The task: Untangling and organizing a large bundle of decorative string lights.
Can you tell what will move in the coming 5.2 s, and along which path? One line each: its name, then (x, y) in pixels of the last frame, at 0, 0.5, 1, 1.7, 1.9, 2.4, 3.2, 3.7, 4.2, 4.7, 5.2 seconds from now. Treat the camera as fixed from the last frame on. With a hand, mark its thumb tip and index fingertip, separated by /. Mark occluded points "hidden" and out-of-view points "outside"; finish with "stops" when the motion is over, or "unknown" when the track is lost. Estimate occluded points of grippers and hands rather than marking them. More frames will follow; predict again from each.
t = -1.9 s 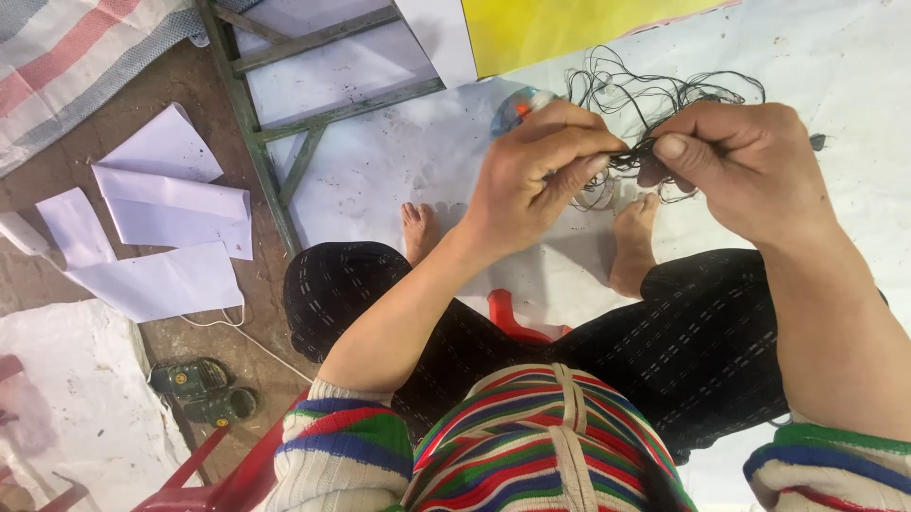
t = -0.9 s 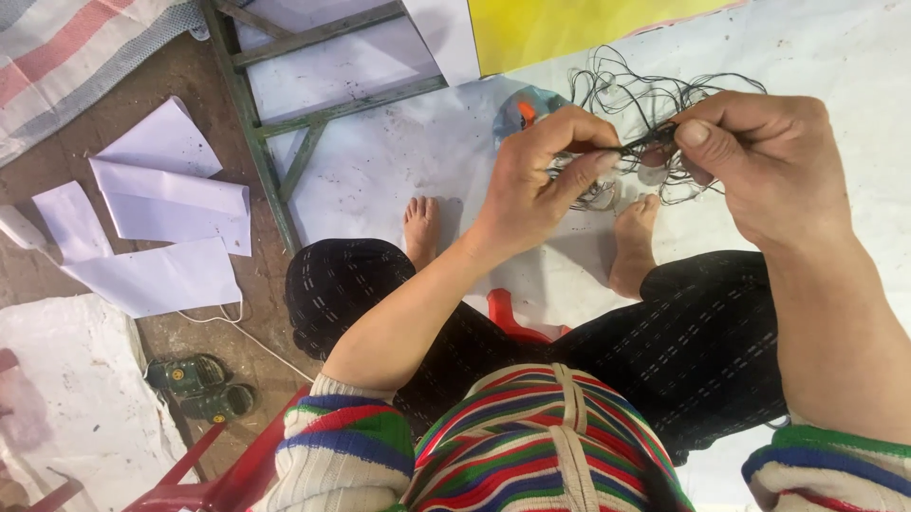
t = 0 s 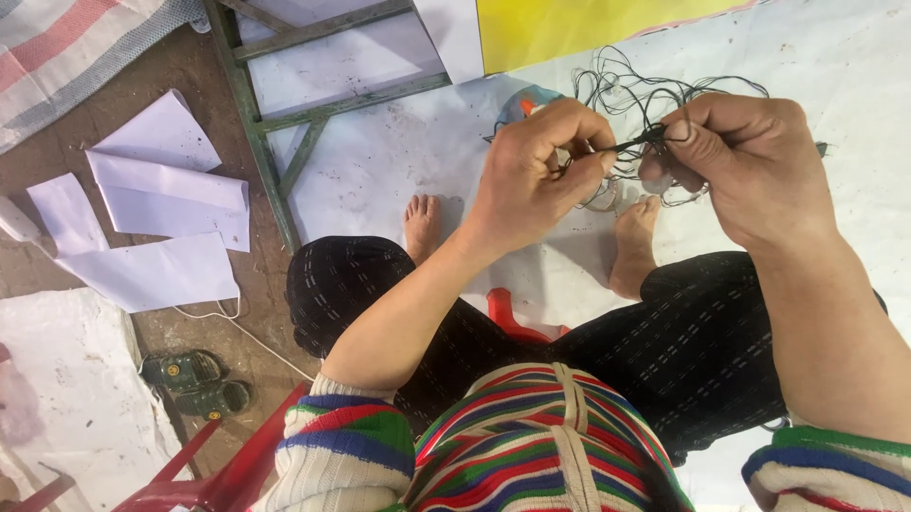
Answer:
tangled black-wire string lights with white bulbs: (629, 151) (618, 151) (639, 131) (648, 104) (676, 99) (671, 126) (655, 141) (645, 148) (632, 139) (609, 142) (604, 138)
left hand: (605, 153)/(602, 162) (586, 130)/(589, 142) (617, 139)/(622, 136) (628, 194)/(624, 220) (644, 206)/(616, 241) (641, 171)/(657, 162) (621, 149)/(613, 161) (625, 154)/(614, 120) (605, 129)/(600, 141) (595, 132)/(565, 134) (568, 126)/(547, 126)
right hand: (667, 123)/(658, 144) (676, 122)/(669, 130) (674, 119)/(666, 134) (758, 59)/(751, 91) (790, 46)/(776, 82) (734, 92)/(729, 104) (719, 119)/(716, 116) (688, 148)/(684, 120) (665, 146)/(669, 128) (634, 149)/(648, 141) (674, 140)/(678, 129)

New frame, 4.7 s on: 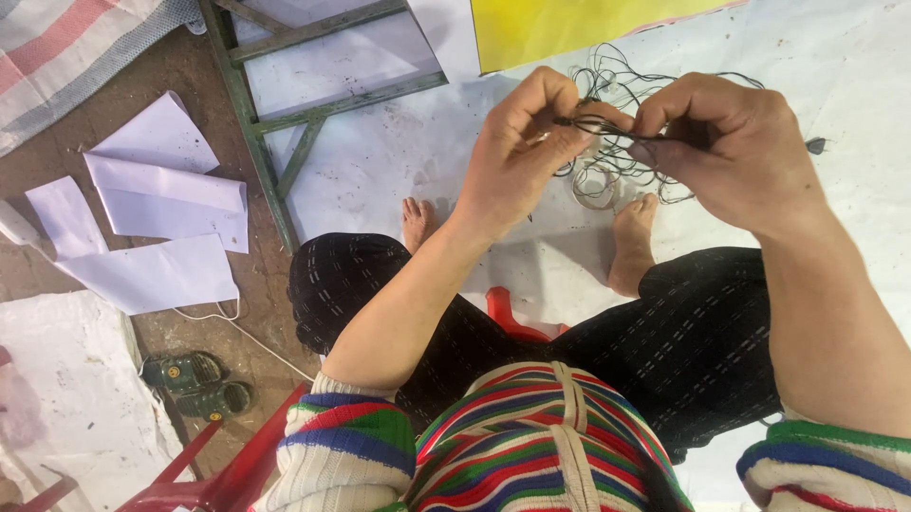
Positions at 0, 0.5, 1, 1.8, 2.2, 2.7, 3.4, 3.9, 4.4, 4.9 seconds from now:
tangled black-wire string lights with white bulbs: (605, 139) (600, 135) (588, 138) (619, 113) (623, 111) (447, 83) (600, 113) (646, 142) (564, 161) (607, 147)
left hand: (590, 130)/(560, 132) (563, 124)/(542, 124) (562, 106)/(551, 114) (580, 124)/(551, 134) (525, 96)/(538, 77) (277, 14)/outside (516, 137)/(523, 55) (581, 158)/(586, 164) (570, 159)/(582, 166) (560, 199)/(575, 167)
right hand: (631, 147)/(644, 138) (670, 137)/(674, 126) (614, 191)/(652, 175) (671, 69)/(718, 80) (744, 109)/(758, 61) unknown

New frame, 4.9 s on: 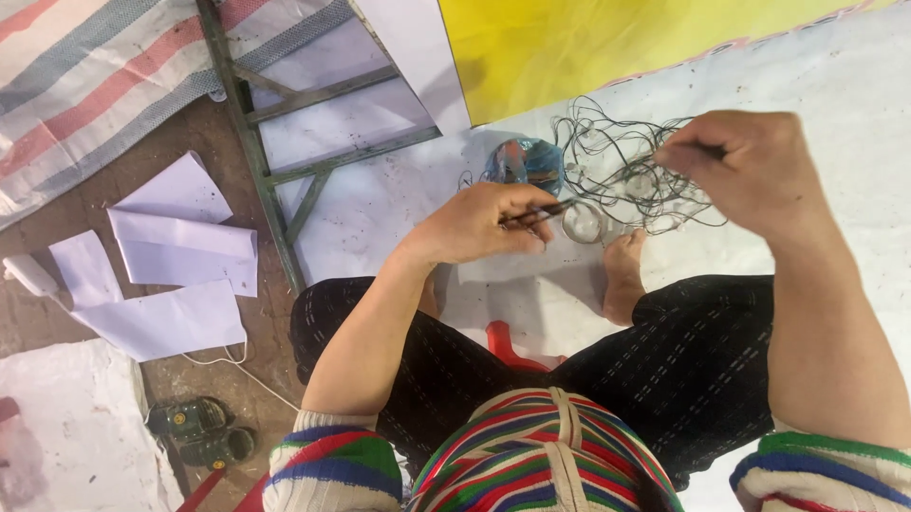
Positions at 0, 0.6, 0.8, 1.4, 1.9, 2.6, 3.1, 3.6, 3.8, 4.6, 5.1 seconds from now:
tangled black-wire string lights with white bulbs: (584, 196) (568, 171) (559, 175) (525, 187) (556, 170) (526, 140) (480, 169) (480, 182) (539, 183) (609, 197) (603, 195)
left hand: (545, 243)/(557, 214) (470, 175)/(476, 178) (495, 176)/(501, 178) (501, 188)/(514, 183) (465, 157)/(488, 165) (411, 137)/(427, 104) (351, 107)/(352, 109) (368, 152)/(360, 117) (472, 189)/(478, 145) (596, 204)/(603, 206) (577, 193)/(586, 197)
right hand: (661, 153)/(658, 155) (683, 155)/(682, 155) (646, 168)/(643, 139) (562, 205)/(538, 190) (649, 170)/(641, 166) (722, 138)/(716, 138) (723, 115)/(676, 143) (684, 173)/(673, 142) (651, 184)/(639, 156) (640, 198)/(631, 138) (636, 190)/(630, 157)

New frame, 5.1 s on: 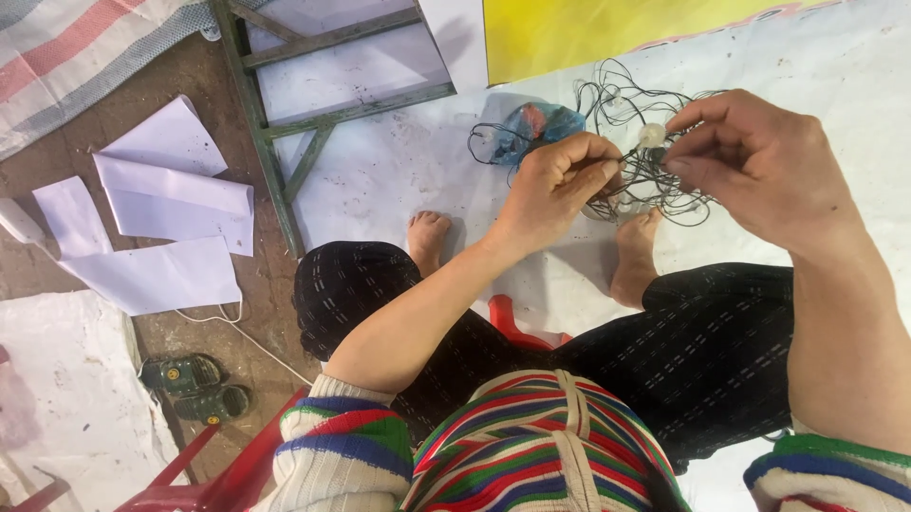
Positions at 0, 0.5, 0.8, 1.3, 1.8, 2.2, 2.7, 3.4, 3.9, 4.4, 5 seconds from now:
tangled black-wire string lights with white bulbs: (638, 171) (618, 169) (616, 166) (611, 164) (620, 165) (619, 165) (605, 154) (474, 131) (612, 179) (578, 149) (562, 119)
left hand: (610, 167)/(619, 171) (611, 161)/(612, 161) (598, 165)/(606, 168) (569, 159)/(581, 155) (604, 162)/(608, 162) (585, 169)/(583, 186) (561, 125)/(574, 127) (156, 102)/(133, 83) (588, 194)/(609, 159) (559, 129)/(588, 124) (391, 127)/(396, 129)
right hand: (674, 167)/(672, 130) (617, 173)/(629, 156) (618, 157)/(617, 148) (634, 156)/(631, 164) (641, 153)/(640, 155) (643, 146)/(638, 148) (660, 156)/(652, 129) (850, 104)/(854, 64) (654, 188)/(620, 157) (616, 140)/(571, 158) (842, 75)/(821, 77)

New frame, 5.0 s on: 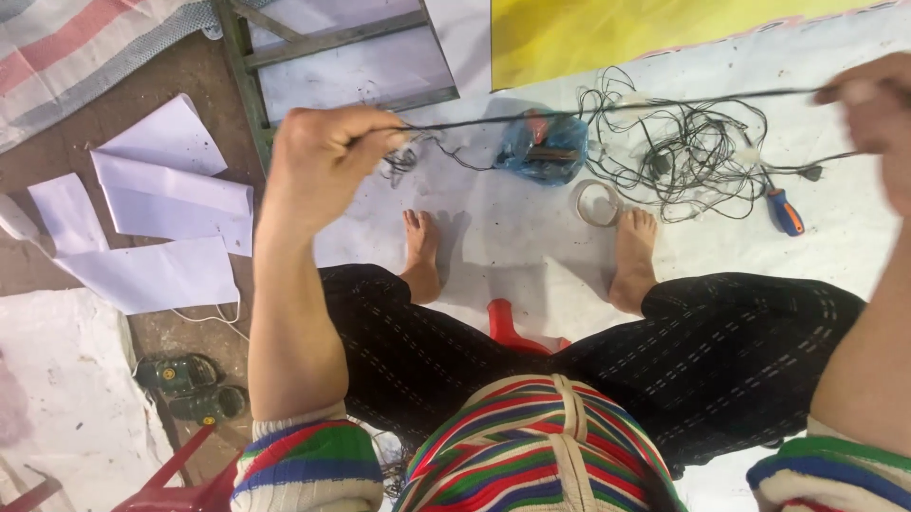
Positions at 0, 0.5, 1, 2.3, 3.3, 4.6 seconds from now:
tangled black-wire string lights with white bulbs: (569, 125) (594, 154) (575, 195) (580, 202) (589, 164) (630, 187)
left hand: (402, 132)/(406, 134) (516, 181)/(520, 185) (566, 188)/(569, 199) (571, 189)/(562, 185) (544, 138)/(550, 139) (634, 244)/(623, 150)
right hand: (846, 86)/(825, 88) (827, 76)/(834, 43) (606, 189)/(596, 190) (612, 193)/(595, 194) (659, 157)/(651, 146) (667, 134)/(664, 154)

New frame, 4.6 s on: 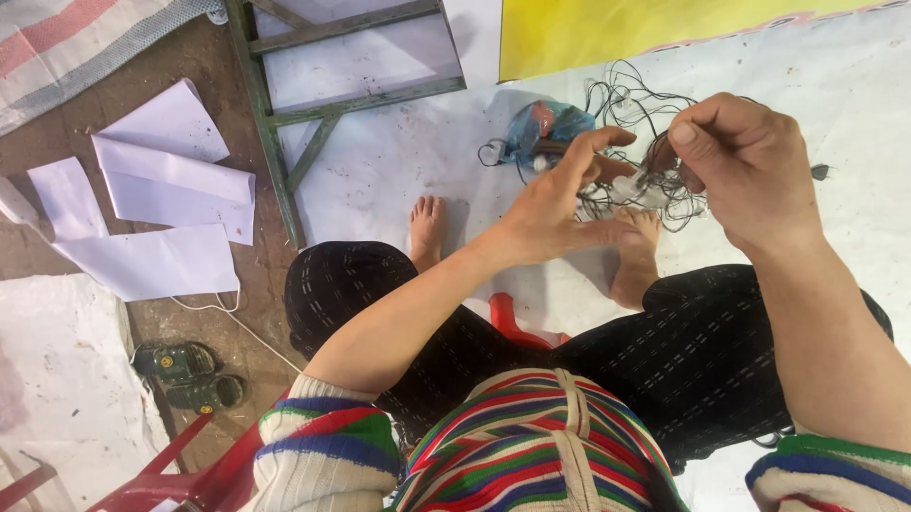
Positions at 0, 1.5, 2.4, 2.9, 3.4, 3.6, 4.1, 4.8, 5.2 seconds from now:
tangled black-wire string lights with white bulbs: (633, 179) (608, 176) (640, 175) (659, 142) (658, 136) (660, 136) (614, 143) stops
left hand: (637, 236)/(628, 142) (582, 151)/(584, 147) (625, 195)/(624, 180) (570, 142)/(573, 150) (543, 129)/(541, 139) (537, 128)/(538, 141) (520, 112)/(525, 123) (496, 97)/(499, 107) (495, 100)/(495, 110)
right hand: (673, 127)/(669, 147) (680, 134)/(683, 151) (693, 157)/(680, 150) (815, 116)/(814, 108) (817, 118)/(805, 111) (822, 117)/(808, 111) (729, 138)/(728, 133) (737, 142)/(735, 132) (729, 150)/(735, 139)

